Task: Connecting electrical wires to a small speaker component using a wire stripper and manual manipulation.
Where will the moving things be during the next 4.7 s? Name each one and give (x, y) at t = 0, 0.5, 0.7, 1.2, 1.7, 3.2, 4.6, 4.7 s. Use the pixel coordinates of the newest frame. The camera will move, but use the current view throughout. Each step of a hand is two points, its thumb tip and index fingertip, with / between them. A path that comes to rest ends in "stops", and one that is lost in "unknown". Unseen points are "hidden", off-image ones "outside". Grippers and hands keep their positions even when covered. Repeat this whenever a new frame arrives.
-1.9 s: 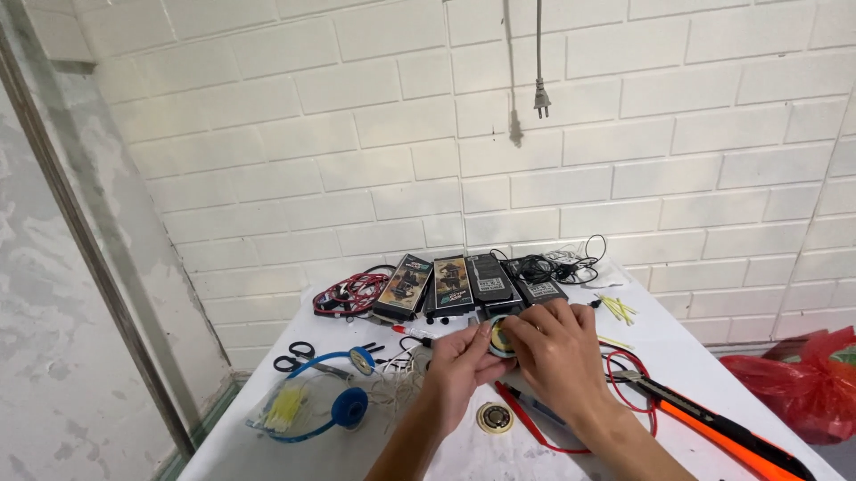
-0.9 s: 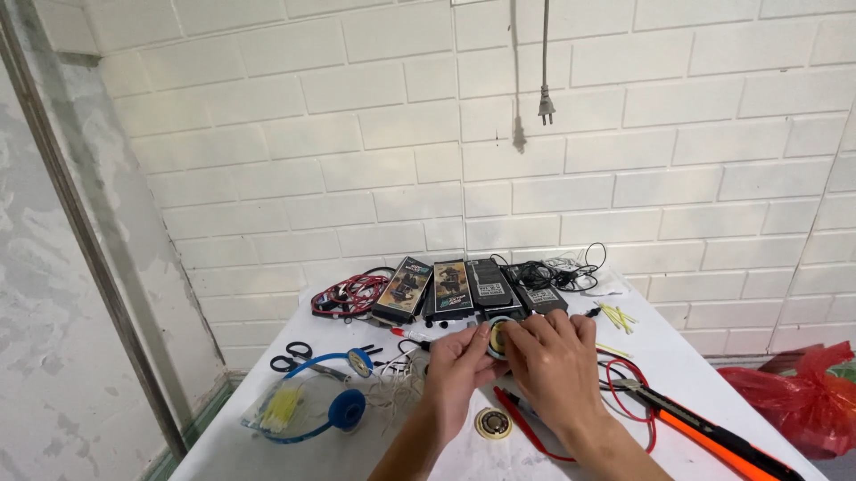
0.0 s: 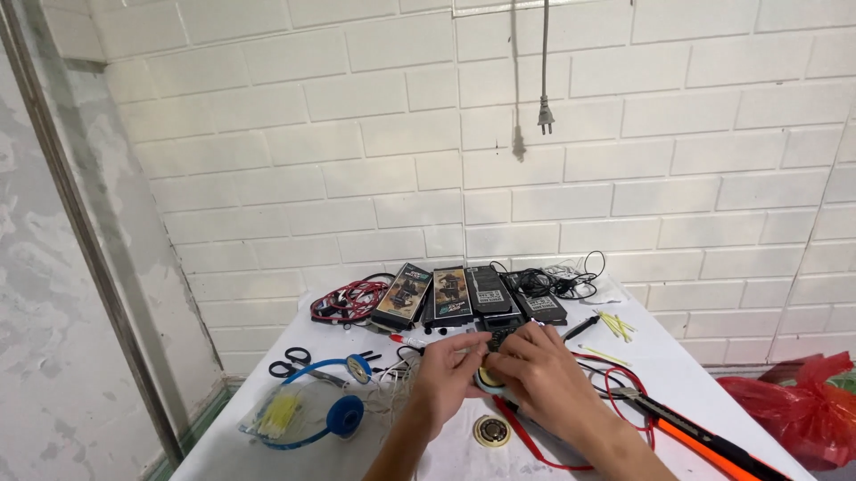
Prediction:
round light-blue and yellow speaker component: (491, 373) (499, 357) (500, 353) (498, 355) (477, 336) (485, 325) (486, 333) (483, 336)
thin yellow swab stick: (496, 349) (495, 353) (498, 352) (496, 345) (494, 337) (494, 330) (495, 337) (490, 344)
left hand: (485, 349)/(492, 334) (486, 347)/(494, 330) (484, 344)/(493, 326) (488, 349)/(495, 332) (466, 333)/(468, 320) (474, 333)/(485, 319) (472, 330)/(487, 328) (469, 330)/(480, 327)
right hand: (500, 372)/(493, 370) (498, 355)/(501, 349) (501, 347)/(503, 344) (501, 347)/(499, 342) (501, 352)/(497, 333) (512, 343)/(513, 329) (507, 339)/(518, 364) (497, 345)/(506, 352)

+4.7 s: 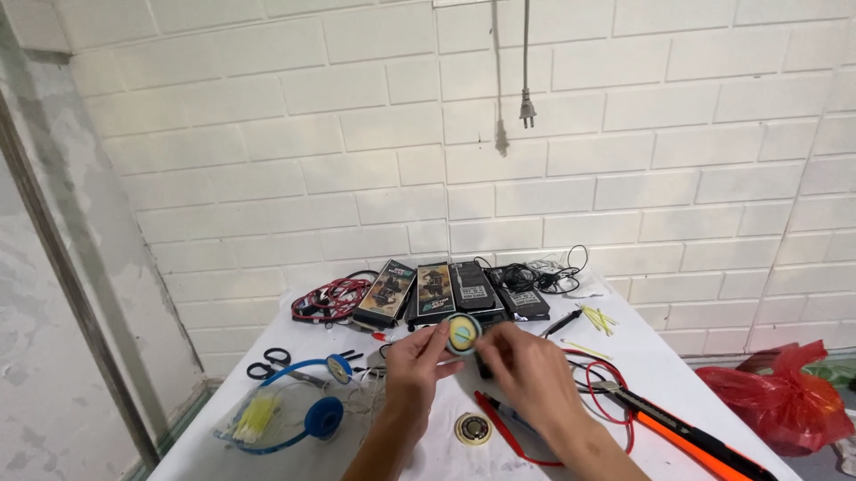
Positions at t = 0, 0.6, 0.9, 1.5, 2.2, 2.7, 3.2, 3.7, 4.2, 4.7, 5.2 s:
round light-blue and yellow speaker component: (461, 334) (469, 347) (471, 347) (477, 329) (473, 346) (477, 342) (480, 354) (485, 333) (476, 353) (485, 339) (491, 334)
thin yellow swab stick: (469, 342) (473, 342) (477, 336) (475, 328) (469, 351) (479, 340) hidden hidden hidden hidden (490, 332)
left hand: (447, 328)/(459, 324) (460, 334)/(470, 336) (462, 334)/(471, 335) (460, 335)/(465, 322) (460, 337)/(465, 316) (462, 337)/(464, 316) (471, 348)/(466, 346) (472, 332)/(488, 328) (465, 345)/(479, 354) (472, 343)/(476, 329) (484, 347)/(481, 330)
right hand: (476, 343)/(485, 350) (479, 350)/(480, 348) (486, 348)/(488, 345) (479, 347)/(471, 334) (481, 355)/(471, 351) (489, 346)/(487, 346) (483, 351)/(481, 349) (485, 335)/(485, 335) (480, 355)/(476, 351) (494, 341)/(491, 339) (501, 330)/(503, 337)

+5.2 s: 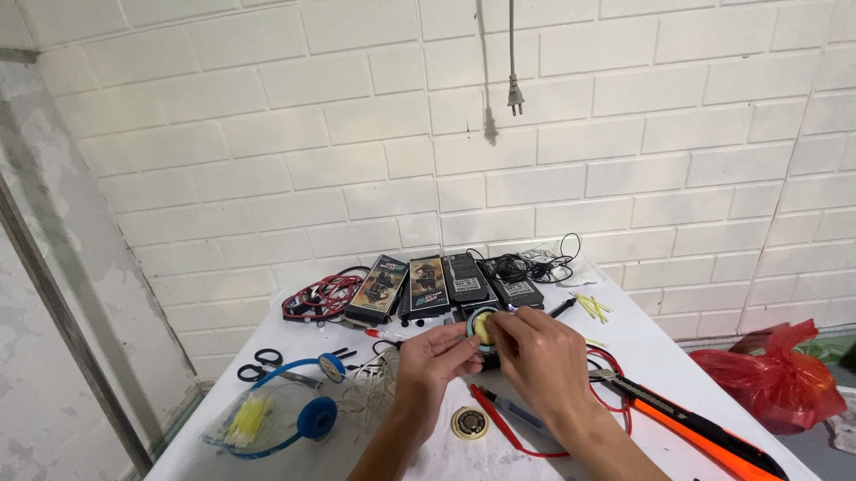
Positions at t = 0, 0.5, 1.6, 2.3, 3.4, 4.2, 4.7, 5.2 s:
round light-blue and yellow speaker component: (486, 327) (471, 348) (457, 332) (474, 336) (467, 336) (473, 332) (446, 333) (457, 329)
thin yellow swab stick: (484, 325) hidden (469, 328) (476, 329) (471, 338) (480, 325) (468, 334) (466, 327)
left hand: (479, 341)/(475, 323) (460, 328)/(482, 348) (457, 332)/(457, 305) (476, 342)/(491, 327) (449, 323)/(471, 309) (464, 335)/(467, 308) (445, 323)/(439, 312) (444, 320)/(452, 301)
right hand: (495, 322)/(497, 330) (477, 348)/(473, 349) (483, 333)/(478, 333) (487, 329)/(482, 326) (477, 340)/(472, 335) (483, 330)/(495, 310) (471, 349)/(482, 332) (480, 343)/(482, 347)

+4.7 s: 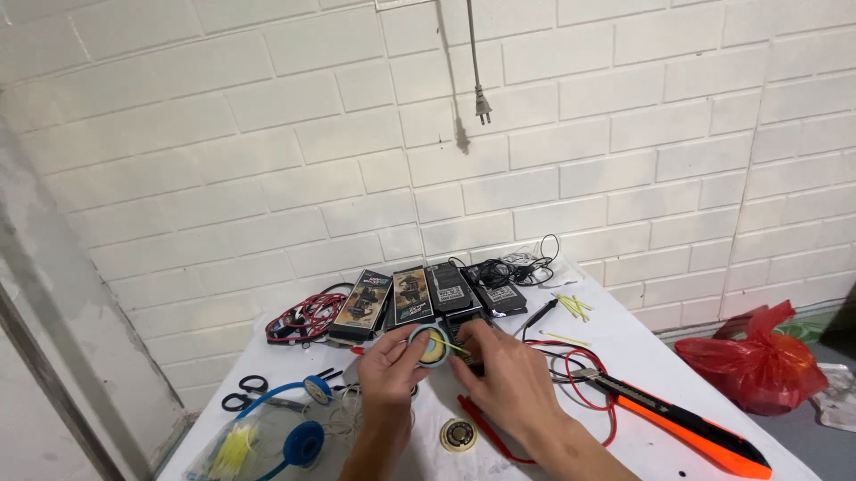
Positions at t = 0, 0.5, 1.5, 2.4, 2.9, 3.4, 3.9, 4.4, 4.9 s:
left hand: (426, 336)/(421, 325) (423, 334)/(431, 314) (417, 327)/(434, 325) (420, 337)/(426, 317) (416, 335)/(415, 319) (422, 337)/(428, 319) (420, 337)/(421, 318) (433, 345)/(439, 322) (436, 348)/(433, 319)
right hand: (454, 360)/(463, 341) (462, 353)/(464, 357) (457, 346)/(467, 352) (460, 343)/(461, 339) (452, 348)/(456, 331) (462, 344)/(461, 346) (461, 347)/(469, 356) (459, 350)/(464, 358) (465, 346)/(466, 350)

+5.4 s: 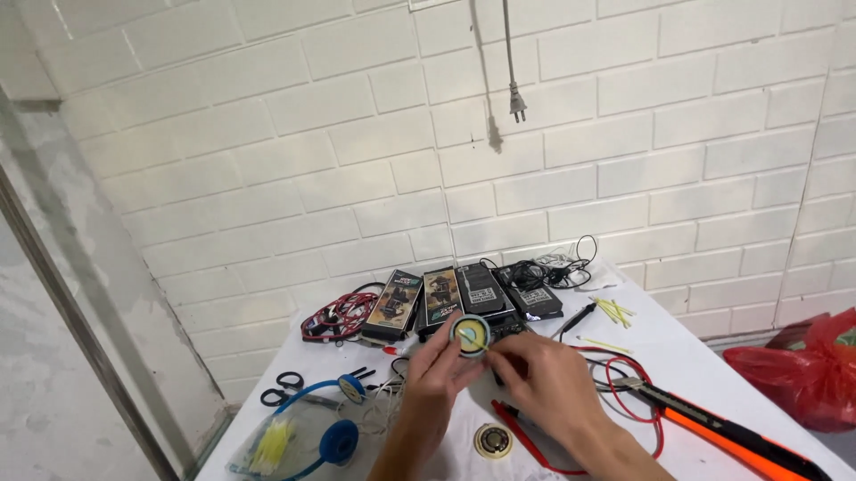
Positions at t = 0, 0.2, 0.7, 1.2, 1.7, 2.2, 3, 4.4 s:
round light-blue and yellow speaker component: (469, 335) (463, 335) (467, 334) (472, 345) (478, 353) (475, 350) (477, 375) (463, 363)
left hand: (460, 340)/(461, 311) (456, 342)/(452, 311) (468, 353)/(456, 315) (475, 350)/(470, 313) (471, 347)/(475, 320) (472, 347)/(472, 316) (466, 336)/(488, 356) (476, 372)/(459, 336)
right hand: (494, 357)/(489, 357) (499, 348)/(495, 348) (501, 355)/(500, 360) (495, 339)/(496, 341) (498, 339)/(489, 332) (492, 346)/(483, 333) (478, 358)/(478, 357) (482, 359)/(481, 348)

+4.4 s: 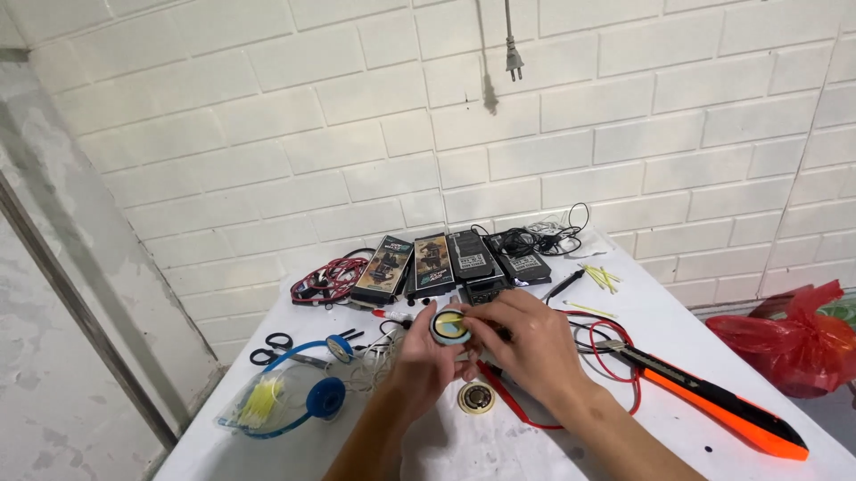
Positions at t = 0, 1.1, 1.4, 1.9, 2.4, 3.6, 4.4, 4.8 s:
round light-blue and yellow speaker component: (449, 326) (456, 320) (463, 321) (467, 314) (463, 312) (469, 320) (465, 314) (462, 310)
thin yellow swab stick: (455, 319) (467, 304) (470, 304) (478, 303) (479, 306) (475, 300) stops
left hand: (462, 334)/(446, 301) (436, 301)/(468, 292) (450, 311)/(472, 299) (455, 311)/(456, 294) (455, 315)/(455, 299) (455, 311)/(458, 300) (450, 309)/(453, 293) (445, 305)/(448, 290)
right hand: (468, 321)/(466, 311) (483, 312)/(483, 311) (491, 307)/(490, 312) (491, 308)/(496, 312) (485, 314)/(489, 302) (485, 310)/(486, 300) (488, 304)/(506, 326) (487, 307)/(486, 303)

